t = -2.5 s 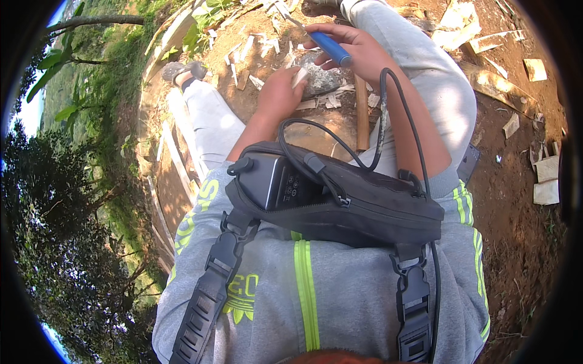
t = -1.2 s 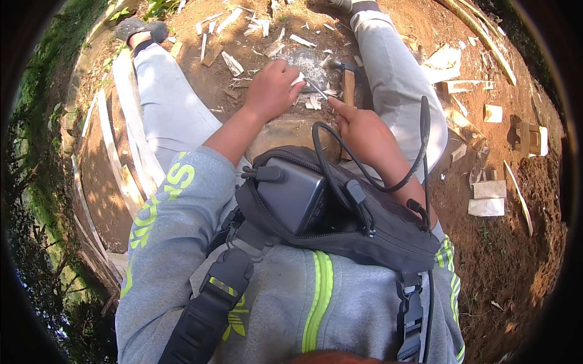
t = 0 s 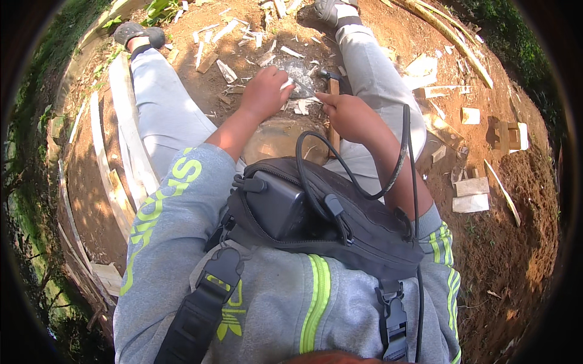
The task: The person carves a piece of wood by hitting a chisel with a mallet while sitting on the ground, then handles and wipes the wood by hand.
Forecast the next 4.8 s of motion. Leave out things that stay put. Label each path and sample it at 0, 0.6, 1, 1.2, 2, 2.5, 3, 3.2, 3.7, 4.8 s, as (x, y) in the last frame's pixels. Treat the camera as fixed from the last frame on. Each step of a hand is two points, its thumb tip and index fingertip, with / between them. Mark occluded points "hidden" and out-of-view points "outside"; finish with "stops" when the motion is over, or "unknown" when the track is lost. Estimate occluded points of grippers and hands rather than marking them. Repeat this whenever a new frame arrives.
blue-handled knife: (316, 96) (329, 96) (316, 90) (313, 85) (306, 85) hidden hidden hidden hidden (315, 85)
small pale wood block: (287, 83) (289, 85) (282, 85) (277, 85) (271, 81) (236, 75) (238, 81) (228, 80) (226, 89) (266, 77)
left hand: (292, 87)/(284, 82) (294, 88)/(285, 82) (290, 87)/(280, 82) (285, 88)/(275, 82) (276, 85)/(269, 78) (244, 72)/(235, 74) (245, 81)/(239, 83) (233, 86)/(228, 86) (233, 94)/(228, 91) (266, 86)/(252, 82)
right hand: (327, 105)/(318, 95) (331, 102)/(328, 96) (316, 92)/(313, 97) (318, 89)/(316, 91) (306, 88)/(305, 90) (285, 95)/(282, 91) (282, 101)/(279, 98) (284, 104)/(279, 101) (309, 102)/(303, 101) (322, 97)/(321, 94)

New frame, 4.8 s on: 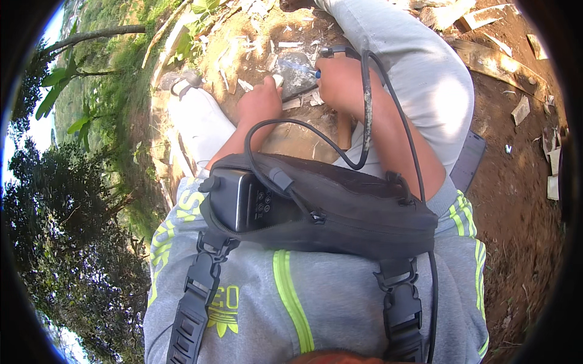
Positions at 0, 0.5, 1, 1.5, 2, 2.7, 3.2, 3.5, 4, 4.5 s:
blue-handled knife: (314, 74) (314, 75) (311, 60) (248, 64) (229, 98) (268, 79) (273, 68) (272, 67) (275, 65) (277, 64)
small pale wood block: (277, 82) (278, 85) (272, 86) (267, 75) (309, 52) (304, 66) (304, 62) (306, 57) (308, 63) (309, 73)
left hand: (280, 91)/(267, 92) (279, 94)/(267, 92) (276, 86)/(270, 84) (246, 66)/(282, 59) (230, 88)/(234, 75) (272, 79)/(266, 69) (289, 86)/(283, 76) (284, 88)/(283, 76) (290, 86)/(283, 74) (290, 84)/(284, 74)
right hand: (325, 83)/(328, 80) (324, 84)/(327, 80) (323, 73)/(323, 64) (265, 90)/(263, 86) (298, 69)/(298, 62) (306, 75)/(306, 57) (304, 69)/(306, 53) (305, 65)/(308, 49) (305, 65)/(309, 52) (305, 75)/(310, 60)

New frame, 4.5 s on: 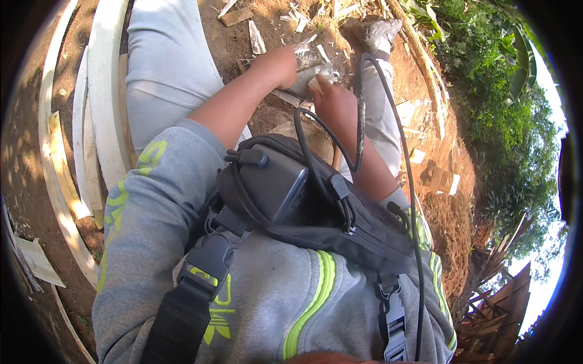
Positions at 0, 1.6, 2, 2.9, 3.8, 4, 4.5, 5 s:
small pale wood block: (315, 85) (323, 78) (325, 85) (324, 88) (354, 79) (358, 86) (339, 86) (332, 81)
right hand: (317, 86)/(323, 77) (321, 82)/(332, 87) (328, 89)/(336, 88) (338, 93)/(339, 93) (335, 86)/(339, 89) (331, 94)/(337, 96) (327, 93)/(327, 97) (337, 89)/(340, 90)

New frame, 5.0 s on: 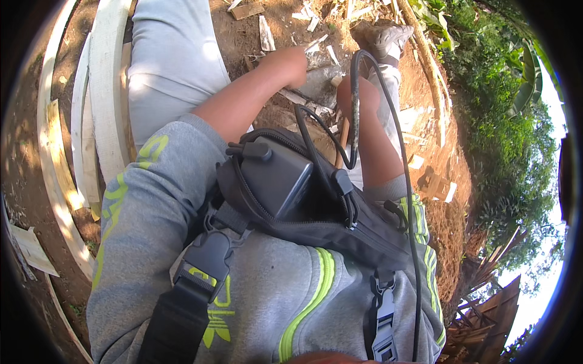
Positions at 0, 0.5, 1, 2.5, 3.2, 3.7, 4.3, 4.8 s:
small pale wood block: (337, 82) (330, 83) (326, 83) (335, 76) (325, 83) (326, 85) (327, 89) (323, 89)

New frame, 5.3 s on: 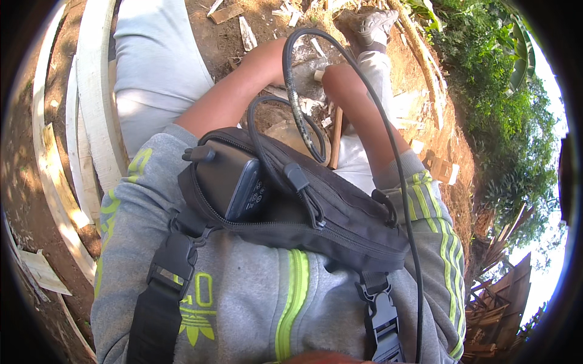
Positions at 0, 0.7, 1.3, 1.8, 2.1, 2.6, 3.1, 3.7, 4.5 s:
small pale wood block: (320, 76) (333, 91) (329, 75) (323, 78) hidden hidden hidden hidden hidden
right hand: (332, 80)/(332, 82) (314, 105)/(315, 90) (338, 79)/(337, 79) (334, 79)/(334, 80) (329, 82)/(329, 82) (336, 77)/(335, 80) (331, 81)/(333, 84) (326, 86)/(327, 87) (330, 83)/(330, 85)

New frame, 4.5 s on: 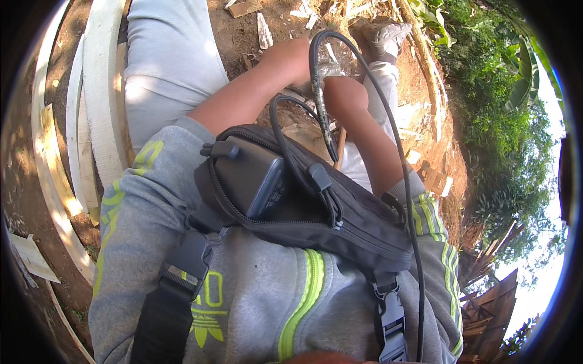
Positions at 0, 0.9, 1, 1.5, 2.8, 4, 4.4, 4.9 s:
small pale wood block: hidden hidden hidden hidden hidden (381, 97) (363, 104) (335, 99)
right hand: (339, 88)/(338, 89) (335, 89)/(336, 90) (344, 87)/(344, 87) (341, 81)/(341, 81) (342, 87)/(341, 86) (352, 99)/(358, 103) (336, 111)/(341, 114) (331, 109)/(336, 107)

